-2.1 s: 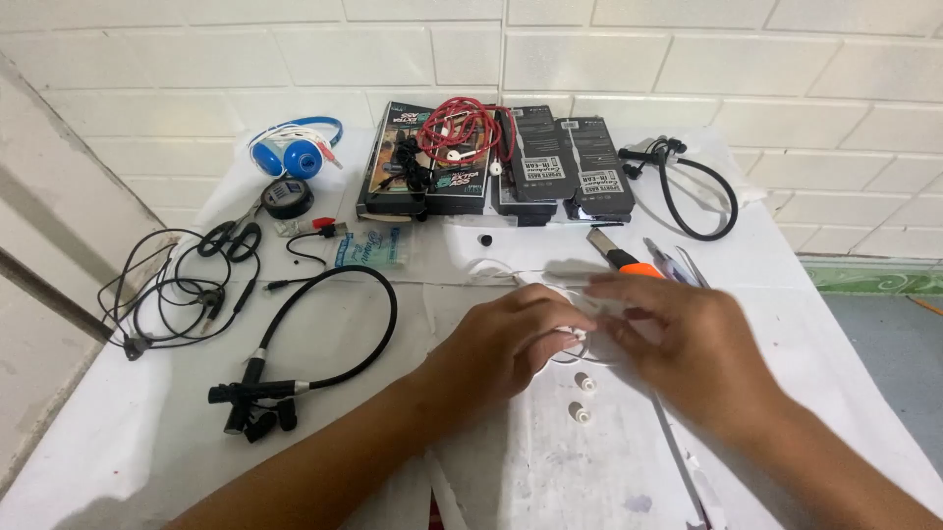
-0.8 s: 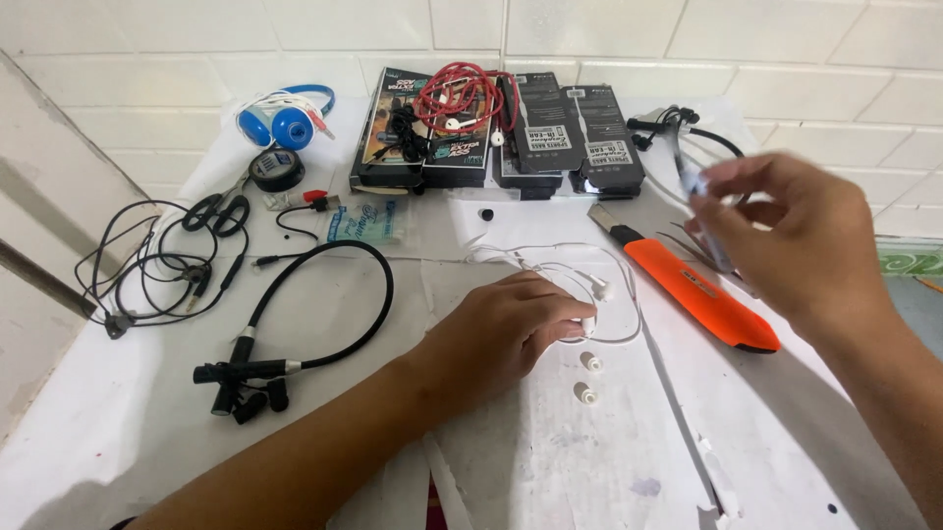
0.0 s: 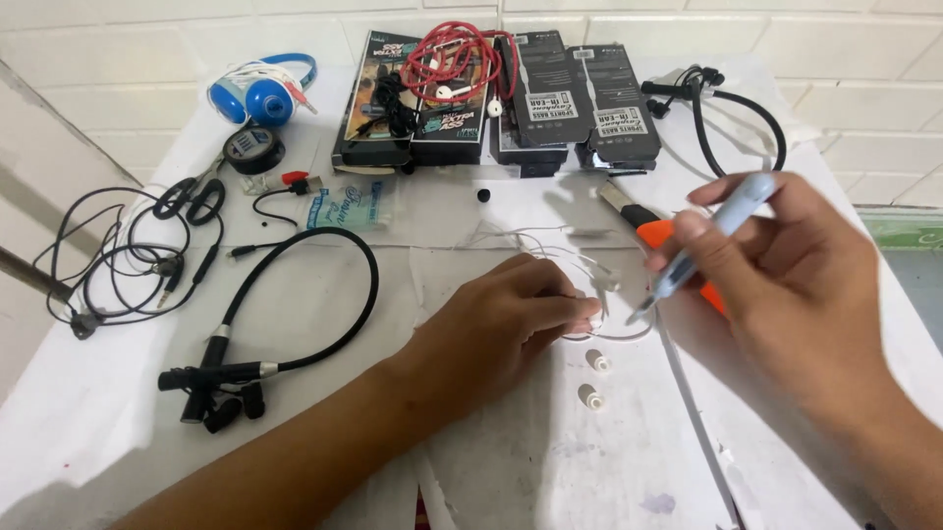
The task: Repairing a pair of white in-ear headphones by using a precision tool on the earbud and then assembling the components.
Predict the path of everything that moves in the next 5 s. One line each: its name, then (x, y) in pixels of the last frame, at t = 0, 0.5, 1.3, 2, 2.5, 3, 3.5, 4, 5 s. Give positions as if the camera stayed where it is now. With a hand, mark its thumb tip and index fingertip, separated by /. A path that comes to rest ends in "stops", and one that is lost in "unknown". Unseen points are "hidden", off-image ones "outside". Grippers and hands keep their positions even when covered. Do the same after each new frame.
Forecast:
light blue precision knife: (704, 247) (677, 260) (671, 267) (669, 269) (670, 268) (665, 270) stops
left hand: (576, 326)/(595, 320) (576, 324)/(591, 318) (572, 327)/(584, 325) stops
right hand: (681, 217)/(695, 209) (654, 250)/(670, 240) (643, 253)/(666, 250) (642, 251)/(659, 254) (647, 248)/(664, 253) (641, 256)/(660, 256) stops

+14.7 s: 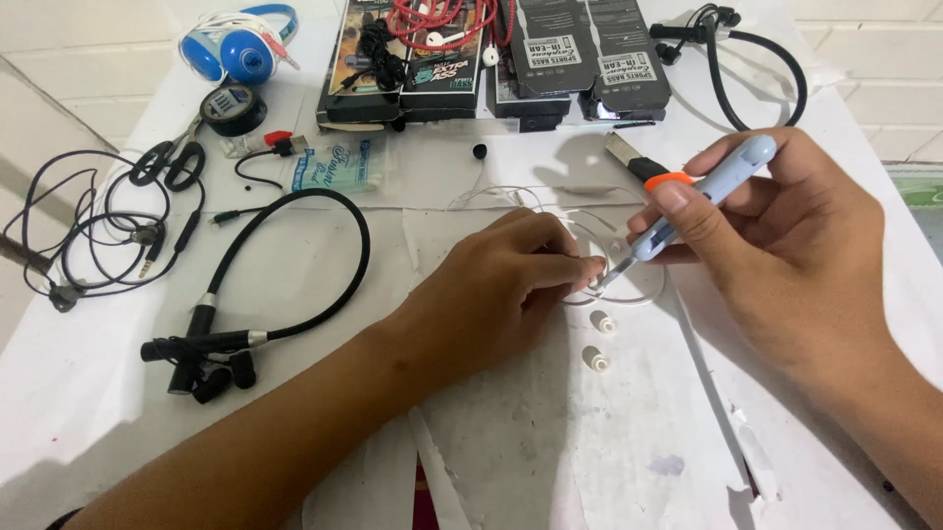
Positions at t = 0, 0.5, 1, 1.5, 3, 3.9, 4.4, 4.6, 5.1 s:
right hand: (658, 191)/(688, 185) (659, 195)/(691, 186) (657, 201)/(684, 184) (655, 202)/(684, 186) (656, 203)/(683, 185) (650, 210)/(674, 187) (660, 203)/(684, 180) (675, 188)/(693, 170) (669, 191)/(685, 175)

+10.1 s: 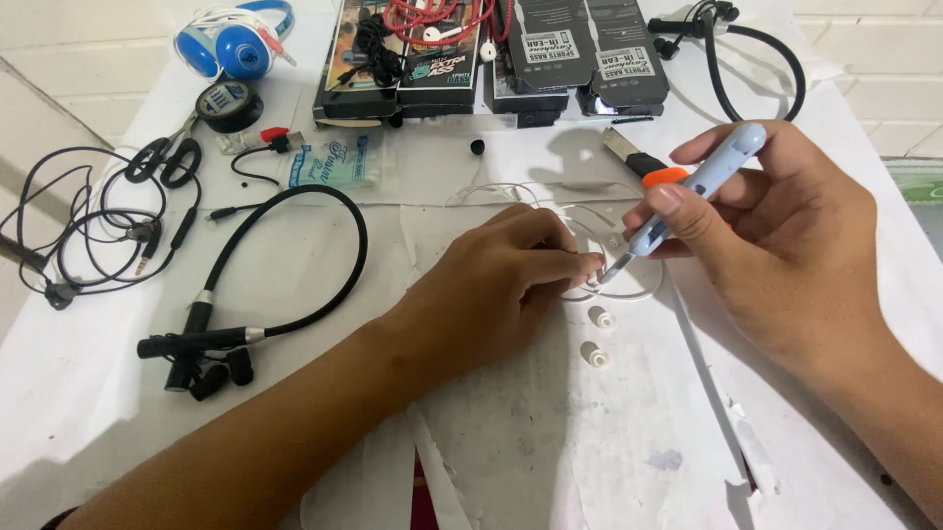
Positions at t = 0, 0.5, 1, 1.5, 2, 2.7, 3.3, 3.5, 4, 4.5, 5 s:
light blue precision knife: (685, 200) (686, 199) (685, 199) (686, 200) (685, 198) (684, 198) (681, 202) (682, 203) (694, 194) (704, 186) (700, 189)
right hand: (658, 194)/(677, 166) (658, 194)/(677, 166) (656, 194)/(678, 166) (656, 194)/(678, 166) (657, 194)/(680, 165) (657, 196)/(677, 165) (650, 204)/(672, 175) (651, 201)/(672, 175) (671, 180)/(691, 161) (683, 166)/(699, 151) (678, 171)/(695, 153)

